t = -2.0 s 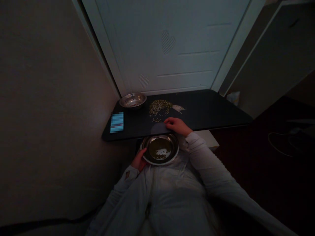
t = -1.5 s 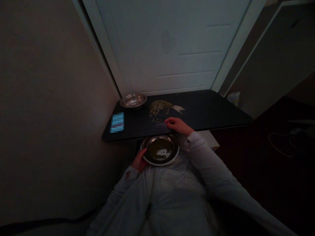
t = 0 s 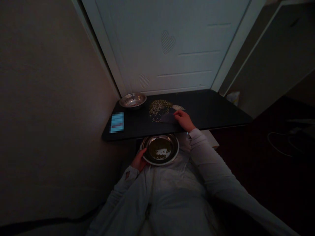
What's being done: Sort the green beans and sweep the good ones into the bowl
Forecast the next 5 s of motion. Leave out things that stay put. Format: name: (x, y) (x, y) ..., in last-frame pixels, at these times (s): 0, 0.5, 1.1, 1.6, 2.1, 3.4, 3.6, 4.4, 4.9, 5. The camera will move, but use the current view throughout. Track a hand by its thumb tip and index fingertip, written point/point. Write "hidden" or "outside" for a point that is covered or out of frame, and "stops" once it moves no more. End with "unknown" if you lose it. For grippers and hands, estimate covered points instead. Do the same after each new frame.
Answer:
translucent plastic scraper: (167, 118) (167, 119) (166, 119) (166, 120) (164, 127) (165, 119) (165, 121) (162, 124) stops
right hand: (175, 117)/(173, 116) (174, 118)/(173, 117) (174, 118)/(172, 117) (173, 119)/(172, 118) (170, 125)/(168, 124) (172, 117)/(171, 116) (172, 119)/(170, 118) (168, 123)/(167, 121) stops

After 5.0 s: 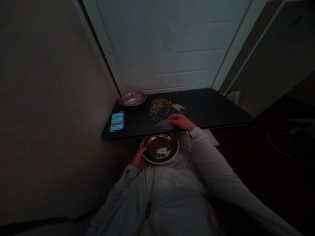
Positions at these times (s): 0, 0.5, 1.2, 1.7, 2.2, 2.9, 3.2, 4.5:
translucent plastic scraper: (162, 125) (168, 123) (162, 125) (159, 126) (165, 114) (163, 119) (162, 120) (158, 127)
right hand: (169, 123)/(168, 121) (173, 119)/(172, 119) (168, 123)/(167, 122) (165, 124)/(164, 122) (172, 115)/(171, 112) (170, 118)/(168, 115) (169, 119)/(166, 116) (166, 127)/(163, 124)

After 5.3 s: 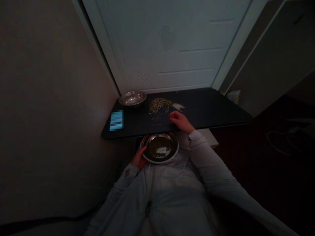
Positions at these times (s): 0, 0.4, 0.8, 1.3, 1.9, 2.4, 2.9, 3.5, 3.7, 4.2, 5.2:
translucent plastic scraper: (163, 119) (162, 119) (162, 121) (162, 122) (164, 122) (161, 124) (160, 124) (157, 123) (159, 121) (168, 119) (179, 109)
right hand: (171, 120)/(170, 117) (170, 121)/(169, 118) (170, 121)/(169, 119) (170, 121)/(169, 119) (171, 121)/(170, 120) (169, 124)/(168, 122) (168, 125)/(167, 123) (163, 126)/(162, 122) (165, 126)/(164, 121) (174, 123)/(173, 118) (184, 111)/(184, 108)

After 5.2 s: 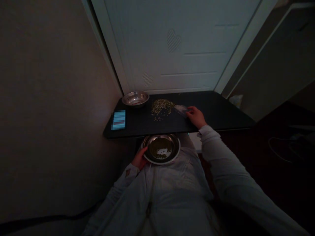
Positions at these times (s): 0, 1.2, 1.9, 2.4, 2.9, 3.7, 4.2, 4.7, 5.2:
translucent plastic scraper: (182, 111) (164, 117) (163, 120) (162, 119) (176, 122) (163, 123) (162, 122) (153, 123) (151, 125)
right hand: (187, 113)/(187, 109) (172, 117)/(171, 116) (171, 119)/(170, 118) (171, 119)/(170, 117) (183, 122)/(181, 120) (171, 126)/(169, 124) (170, 124)/(169, 122) (161, 124)/(159, 121) (159, 125)/(157, 123)

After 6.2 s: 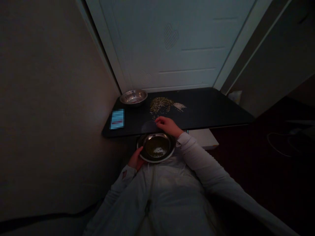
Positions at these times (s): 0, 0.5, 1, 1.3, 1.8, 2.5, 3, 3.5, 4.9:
translucent plastic scraper: (149, 127) (158, 118) (165, 117) (163, 119) (163, 120) (167, 114) (167, 113) (165, 113) (160, 113)
right hand: (157, 125)/(155, 123) (166, 117)/(164, 116) (172, 116)/(171, 115) (171, 117)/(169, 117) (171, 119)/(169, 118) (174, 115)/(174, 113) (174, 114)/(174, 112) (172, 114)/(171, 112) (167, 112)/(166, 111)

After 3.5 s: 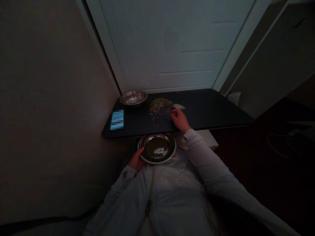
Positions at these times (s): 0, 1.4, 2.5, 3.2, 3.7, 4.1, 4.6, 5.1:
translucent plastic scraper: (165, 114) (160, 114) (164, 120) (164, 120) (163, 121) (162, 119) (160, 122) (161, 119)
right hand: (172, 115)/(171, 113) (167, 113)/(166, 112) (172, 117)/(170, 118) (171, 117)/(170, 117) (170, 119)/(168, 119) (170, 118)/(168, 118) (168, 121)/(166, 121) (169, 118)/(168, 118)

